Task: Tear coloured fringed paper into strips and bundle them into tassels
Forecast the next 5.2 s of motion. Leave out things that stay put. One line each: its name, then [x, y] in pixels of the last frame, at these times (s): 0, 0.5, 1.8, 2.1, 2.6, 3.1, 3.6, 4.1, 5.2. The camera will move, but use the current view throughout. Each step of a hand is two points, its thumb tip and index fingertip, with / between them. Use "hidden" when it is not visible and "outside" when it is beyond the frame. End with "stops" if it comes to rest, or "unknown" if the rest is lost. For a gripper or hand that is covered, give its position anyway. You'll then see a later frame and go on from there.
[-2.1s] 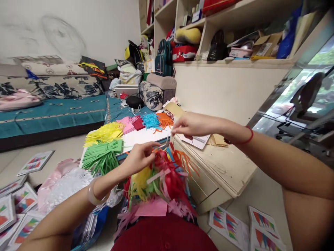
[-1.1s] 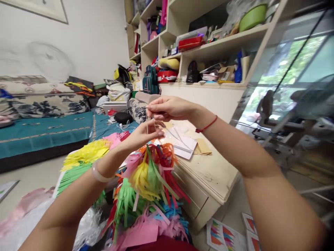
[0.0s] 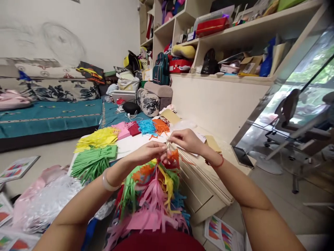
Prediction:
multicoloured paper tassel garland: [154, 185] [156, 192] [162, 188] [158, 188] [161, 189] [166, 195] [166, 184] [167, 187] [169, 187]
left hand: [168, 145]/[170, 150] [163, 137]/[166, 140] [159, 134]/[166, 135] [165, 143]/[170, 147] [163, 143]/[170, 145] [166, 143]/[170, 148] [164, 139]/[172, 141] [163, 135]/[169, 134] [165, 142]/[172, 136]
right hand: [166, 144]/[168, 149] [165, 153]/[169, 158] [164, 143]/[165, 148] [165, 146]/[171, 153] [166, 146]/[169, 151] [168, 151]/[169, 154] [170, 144]/[173, 151] [167, 155]/[169, 158] [169, 154]/[171, 156]

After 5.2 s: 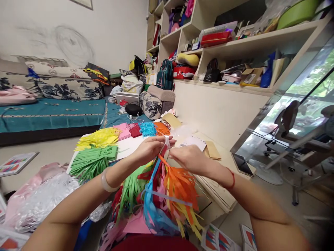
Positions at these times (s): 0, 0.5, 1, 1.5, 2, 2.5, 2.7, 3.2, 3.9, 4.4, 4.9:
multicoloured paper tassel garland: [170, 190] [158, 180] [155, 179] [154, 166] [159, 179] [154, 178] [156, 171] [174, 204] [172, 192] [192, 196] [195, 190]
left hand: [167, 144]/[174, 139] [173, 144]/[171, 147] [174, 139]/[166, 145] [148, 122]/[143, 126] [170, 155]/[178, 145] [166, 153]/[164, 146] [162, 151]/[161, 146] [171, 193]/[170, 171] [168, 168]/[165, 169] [201, 177]/[200, 171] [206, 174]/[204, 172]
right hand: [170, 157]/[172, 158] [172, 141]/[169, 138] [172, 142]/[174, 145] [170, 123]/[170, 125] [180, 131]/[175, 128] [184, 140]/[181, 138] [182, 143]/[181, 142] [166, 153]/[164, 154] [181, 161]/[169, 161] [198, 180]/[197, 175] [201, 177]/[201, 173]

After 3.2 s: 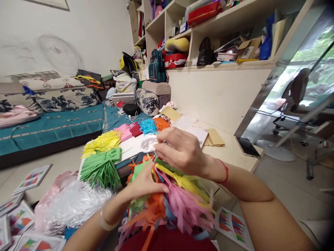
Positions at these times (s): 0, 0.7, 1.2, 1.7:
multicoloured paper tassel garland: [175, 199] [175, 185] [199, 186] [200, 180]
left hand: [172, 188]/[171, 166] [169, 163]/[166, 164] [206, 166]/[204, 160] [209, 162]/[207, 161]
right hand: [159, 149]/[158, 150] [180, 154]/[169, 155] [203, 170]/[202, 165] [205, 166]/[205, 163]

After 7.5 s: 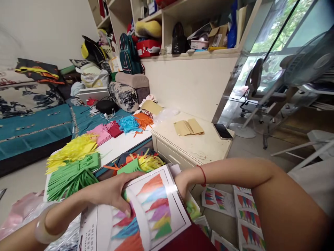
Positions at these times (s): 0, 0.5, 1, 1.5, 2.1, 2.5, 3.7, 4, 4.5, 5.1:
white printed tassel packaging box: [137, 213] [131, 211] [123, 193] [143, 165] [142, 183] [143, 184] [147, 184] [146, 185] [145, 186] [144, 187]
left hand: [130, 216]/[149, 176] [119, 225]/[143, 173] [120, 193]/[130, 165] [143, 184]/[139, 180] [140, 187]/[139, 181] [121, 171]/[119, 165] [132, 166]/[134, 160] [132, 170]/[134, 167] [129, 174]/[129, 172] [125, 176]/[127, 175]

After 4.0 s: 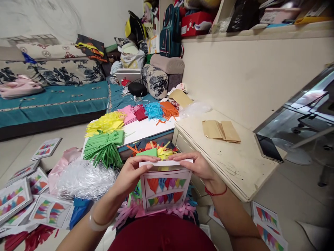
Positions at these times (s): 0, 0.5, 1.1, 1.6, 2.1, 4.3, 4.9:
left hand: [153, 164]/[155, 162] [149, 168]/[150, 165] [145, 168]/[147, 167] [147, 171]/[152, 170] [153, 179]/[158, 175] [157, 171]/[164, 161] [159, 174]/[167, 161]
right hand: [180, 163]/[174, 162] [184, 162]/[171, 157] [186, 169]/[178, 167] [186, 166]/[176, 165] [181, 174]/[181, 169] unknown

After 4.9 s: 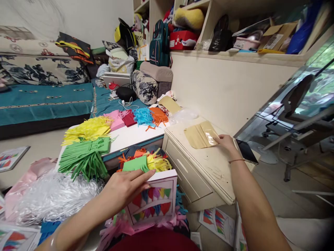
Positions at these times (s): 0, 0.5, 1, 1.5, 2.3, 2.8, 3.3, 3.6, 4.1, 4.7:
white printed tassel packaging box: [151, 199] [152, 201] [153, 203] [152, 206] [153, 206] [154, 208] [154, 205] [153, 205] [154, 204] [153, 200]
tan sticker sheet: [201, 135] [169, 173] [170, 173] [170, 180] [169, 181] [167, 182] [166, 179] [166, 179] [166, 179] [170, 172]
left hand: [148, 185]/[157, 171] [145, 185]/[155, 174] [146, 190]/[155, 179] [141, 197]/[154, 185] [142, 196]/[155, 186] [143, 196]/[156, 185] [146, 194]/[157, 184] [146, 194]/[158, 184] [146, 193]/[158, 183] [148, 185]/[157, 176]
right hand: [212, 135]/[217, 142] [183, 166]/[178, 164] [173, 171]/[170, 165] [170, 175]/[167, 171] [174, 179]/[168, 177] [167, 180]/[171, 179] [170, 175]/[169, 175] [173, 174]/[167, 176] [175, 175]/[168, 177] [186, 163]/[186, 166]

